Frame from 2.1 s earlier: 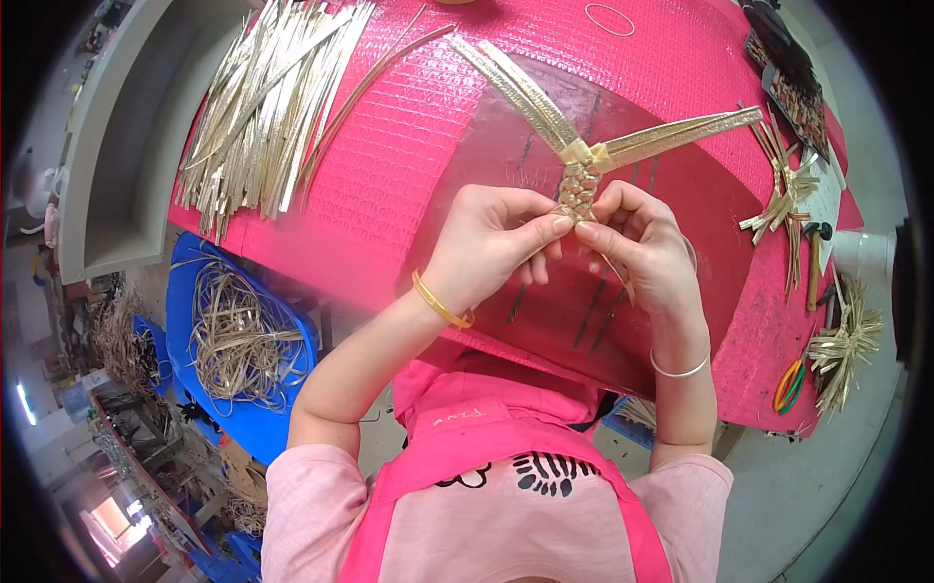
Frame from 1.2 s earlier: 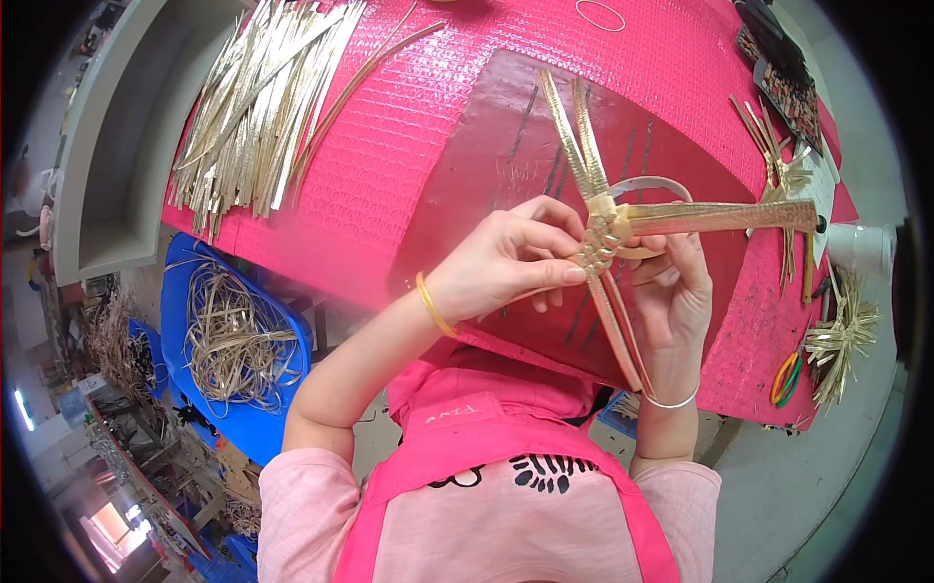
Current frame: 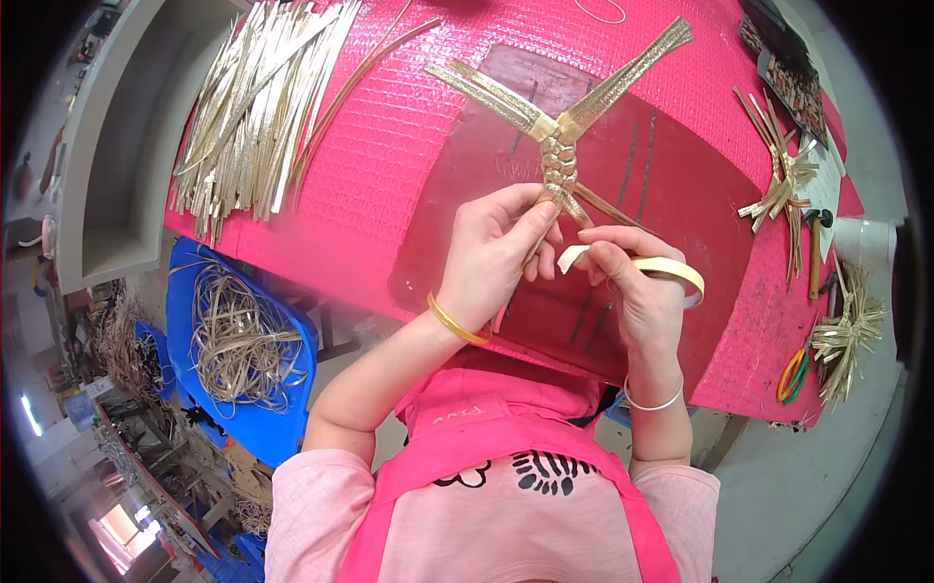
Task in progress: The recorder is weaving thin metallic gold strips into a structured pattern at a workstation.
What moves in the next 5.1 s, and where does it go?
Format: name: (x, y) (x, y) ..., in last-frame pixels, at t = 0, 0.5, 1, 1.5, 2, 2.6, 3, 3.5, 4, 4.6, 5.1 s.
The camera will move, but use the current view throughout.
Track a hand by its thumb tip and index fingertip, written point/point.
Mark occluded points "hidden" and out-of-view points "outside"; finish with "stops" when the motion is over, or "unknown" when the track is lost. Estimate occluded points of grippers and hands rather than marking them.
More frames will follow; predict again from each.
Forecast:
woven gold strip piece: (559, 163) (565, 165) (568, 164) (577, 162) (609, 186) (569, 193) (524, 167) (543, 172) (583, 227) (605, 214) (598, 219)
roll of yellowish tape: (660, 281) (646, 243) (647, 253) (643, 282) (645, 274) (641, 267) (634, 261) (674, 312) (656, 187) (660, 298) (662, 284)
left hand: (548, 204)/(564, 205) (556, 206)/(568, 194) (554, 207)/(572, 199) (568, 194)/(600, 181) (545, 212)/(557, 198) (550, 232)/(556, 215) (545, 198)/(553, 184) (519, 214)/(495, 215) (559, 228)/(575, 236) (576, 230)/(586, 219) (574, 242)/(584, 234)
right hand: (598, 241)/(590, 242) (574, 202)/(578, 206) (573, 207)/(583, 205) (581, 223)/(591, 209) (576, 234)/(579, 227) (576, 228)/(588, 225) (602, 206)/(590, 208) (633, 255)/(616, 240) (571, 191)/(588, 178) (607, 269)/(591, 257) (593, 248)/(617, 187)

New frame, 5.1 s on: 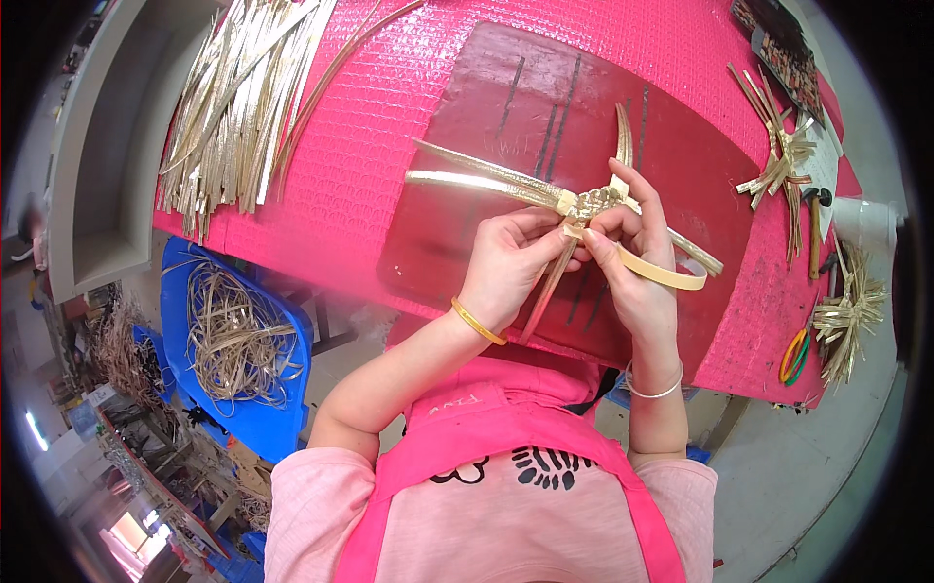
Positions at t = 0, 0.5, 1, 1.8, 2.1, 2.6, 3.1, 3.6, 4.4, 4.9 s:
woven gold strip piece: (594, 203) (592, 207) (643, 255) (560, 189) (568, 205) (522, 158) (698, 178) (797, 160) (780, 144) (780, 144)
roll of yellowish tape: (664, 268) (654, 270) (646, 268) (631, 266) (635, 274) (658, 217) (397, 206) (281, 232) (672, 168) (674, 161)
taped bunch of gold strips: (330, 70) (330, 70) (330, 70) (330, 70) (330, 70) (330, 70) (330, 70) (330, 70) (320, 67) (514, 144)
left hand: (570, 227)/(580, 218) (564, 223)/(576, 215) (598, 232)/(623, 208) (548, 227)/(549, 204) (533, 243)/(540, 224) (506, 204)/(514, 186) (597, 235)/(604, 214) (335, 189)/(311, 157) (330, 56)/(318, 48) (276, 23)/(262, 15)
right hand: (590, 233)/(613, 169) (580, 232)/(609, 199) (613, 256)/(616, 232) (573, 232)/(576, 225) (555, 239)/(564, 237) (628, 243)/(609, 228) (666, 191)/(652, 188) (811, 154)/(811, 142) (684, 154)/(688, 122) (515, 119)/(507, 131)

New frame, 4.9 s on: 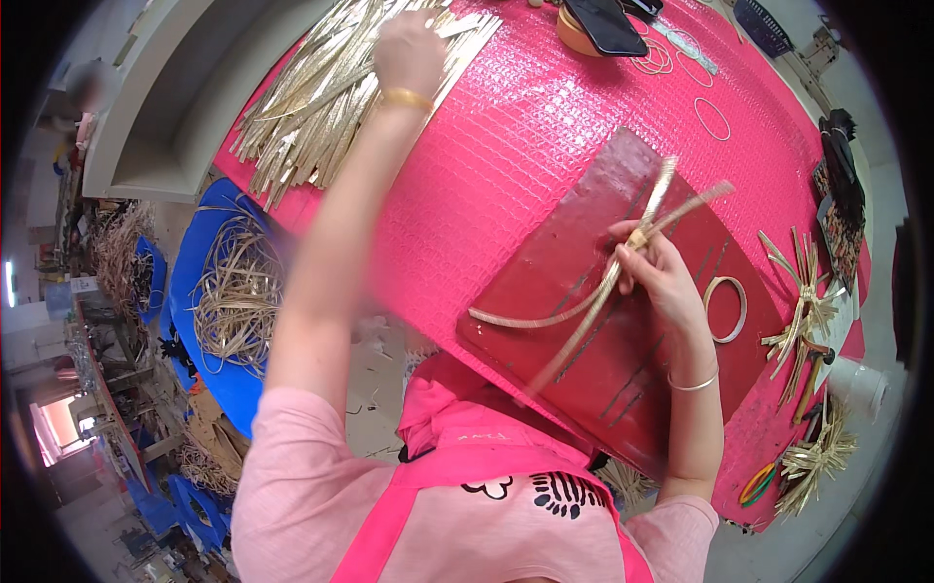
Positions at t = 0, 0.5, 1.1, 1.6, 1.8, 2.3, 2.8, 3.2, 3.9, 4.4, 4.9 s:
taped bunch of gold strips: (620, 258) (637, 268) (685, 265) (676, 280) (677, 287) (684, 283) (677, 286) (672, 275) (683, 273) (676, 297) (665, 294)
taped bunch of gold strips: hidden (434, 50) (664, 252) (651, 261) (651, 269) (662, 268) (655, 280) (647, 259) (667, 251) (663, 281) (649, 282)
left hand: (440, 29)/(429, 12) (440, 48)/(431, 43) (658, 253)/(662, 235) (657, 260)/(649, 245) (651, 280)/(654, 257) (649, 286)/(653, 265) (621, 277)/(642, 272) (637, 273)/(628, 254) (659, 285)/(653, 278) (655, 309)/(647, 310) (646, 301)/(653, 283)
right hand: (628, 236)/(614, 239) (645, 250)/(637, 243) (676, 269)/(682, 257) (671, 280)/(667, 267) (671, 285)/(677, 267) (680, 288)/(669, 263) (679, 297)/(666, 274) (658, 282)/(670, 273) (684, 290)/(679, 273) (690, 281)/(666, 273) (662, 301)/(658, 286)

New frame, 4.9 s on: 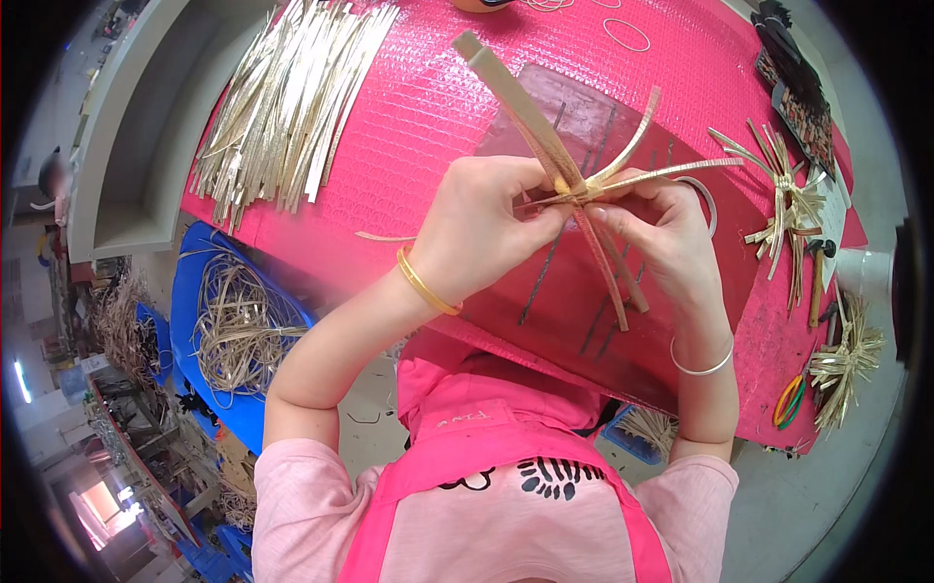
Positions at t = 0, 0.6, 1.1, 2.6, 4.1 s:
taped bunch of gold strips: (582, 194) (570, 192) (576, 198) (585, 182) (583, 166)
taped bunch of gold strips: (569, 191) (556, 189) (561, 188) (573, 169) (574, 153)
left hand: (568, 210)/(571, 189) (551, 211)/(557, 204) (532, 211)/(543, 196) (574, 216)/(570, 215) (568, 195)/(565, 215)
right hand: (593, 208)/(588, 196) (578, 213)/(574, 205) (583, 223)/(562, 213) (603, 206)/(593, 195) (581, 207)/(589, 196)

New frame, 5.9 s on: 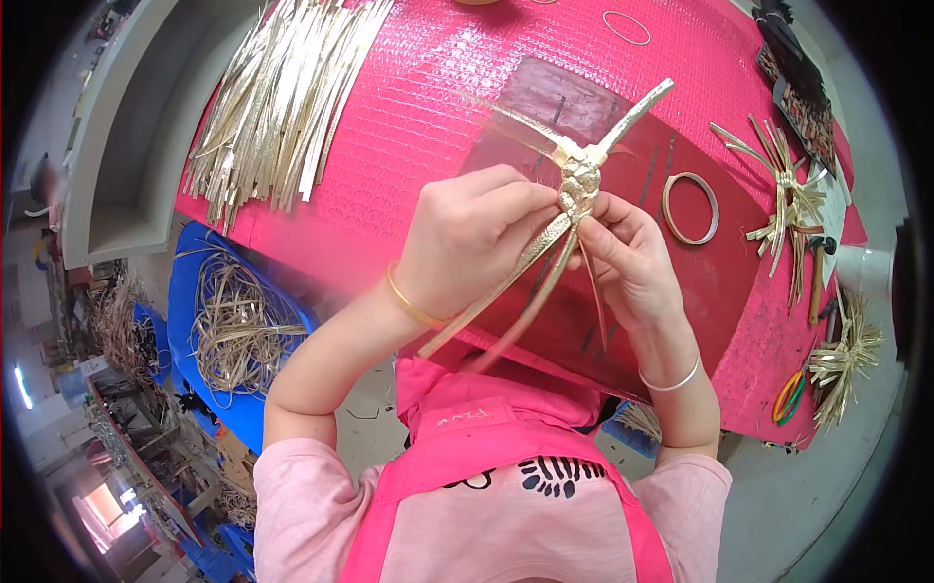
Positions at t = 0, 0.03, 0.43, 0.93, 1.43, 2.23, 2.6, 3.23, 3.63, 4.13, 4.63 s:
roll of yellowish tape: (690, 208) (690, 208) (690, 208) (690, 208) (690, 208) (690, 208) (685, 202) (664, 227) (662, 213) (659, 212) (675, 232)
taped bunch of gold strips: (581, 181) (582, 177) (574, 172) (595, 161) (600, 180) (585, 187) (594, 187) (641, 218) (654, 242) (651, 256) (617, 194)
taped bunch of gold strips: (571, 163) (572, 160) (565, 153) (586, 138) (600, 161) (578, 162) (585, 162) (639, 191) (656, 224) (662, 239) (610, 163)
left hand: (543, 210)/(545, 195) (543, 210)/(545, 196) (552, 195)/(537, 186) (591, 180)/(590, 182) (578, 211)/(567, 214) (571, 226)/(570, 227) (577, 225)/(578, 229) (616, 246)/(622, 235) (614, 261)/(621, 245) (609, 268)/(618, 251) (604, 231)/(609, 231)
right hand: (587, 215)/(569, 210) (586, 214)/(568, 208) (582, 201)/(591, 190) (607, 194)/(600, 180) (597, 190)/(588, 181) (627, 184)/(617, 189) (683, 146)/(693, 180) (648, 247)/(655, 233) (642, 263)/(651, 255) (643, 280)/(649, 268) (672, 284)/(669, 270)

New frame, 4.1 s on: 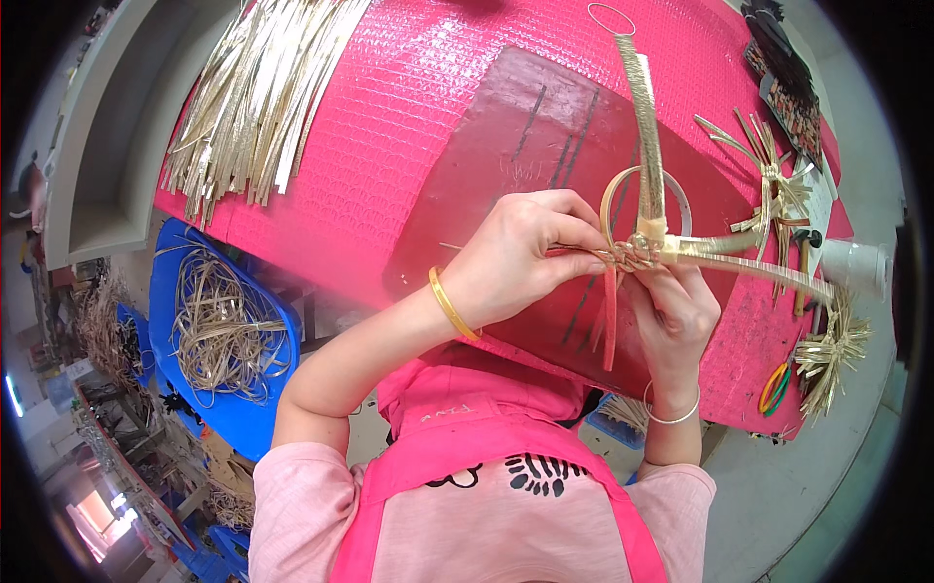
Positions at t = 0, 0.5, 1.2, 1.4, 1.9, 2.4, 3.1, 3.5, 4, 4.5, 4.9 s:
roll of yellowish tape: (645, 208) (661, 230) (683, 263) (733, 307) (652, 269) (648, 296) (648, 288) (648, 277) (644, 287) (731, 295) (656, 297)
taped bunch of gold strips: (636, 254) (600, 191) (588, 205) (581, 170) (579, 175) (578, 180) (608, 220) (557, 196) (536, 204) (519, 176) (546, 189)
taped bunch of gold strips: (648, 236) (594, 159) (582, 174) (572, 145) (565, 148) (561, 143) (634, 206) (551, 175) (512, 193) (530, 162) (569, 178)
left hand: (593, 266)/(602, 249) (588, 228)/(593, 228) (573, 239)/(578, 237) (568, 205)/(572, 207) (563, 220)/(582, 210) (557, 204)/(583, 203) (562, 237)/(585, 227) (558, 265)/(561, 234) (555, 247)/(557, 224) (487, 179)/(468, 167) (513, 205)/(516, 209)
right hand: (627, 278)/(634, 266) (658, 282)/(654, 267) (610, 224)/(601, 231) (705, 259)/(683, 279) (589, 218)/(585, 225) (592, 245)/(589, 223) (594, 256)/(600, 222) (578, 229)/(584, 222) (565, 238)/(578, 240) (758, 293)/(731, 271) (609, 264)/(593, 258)

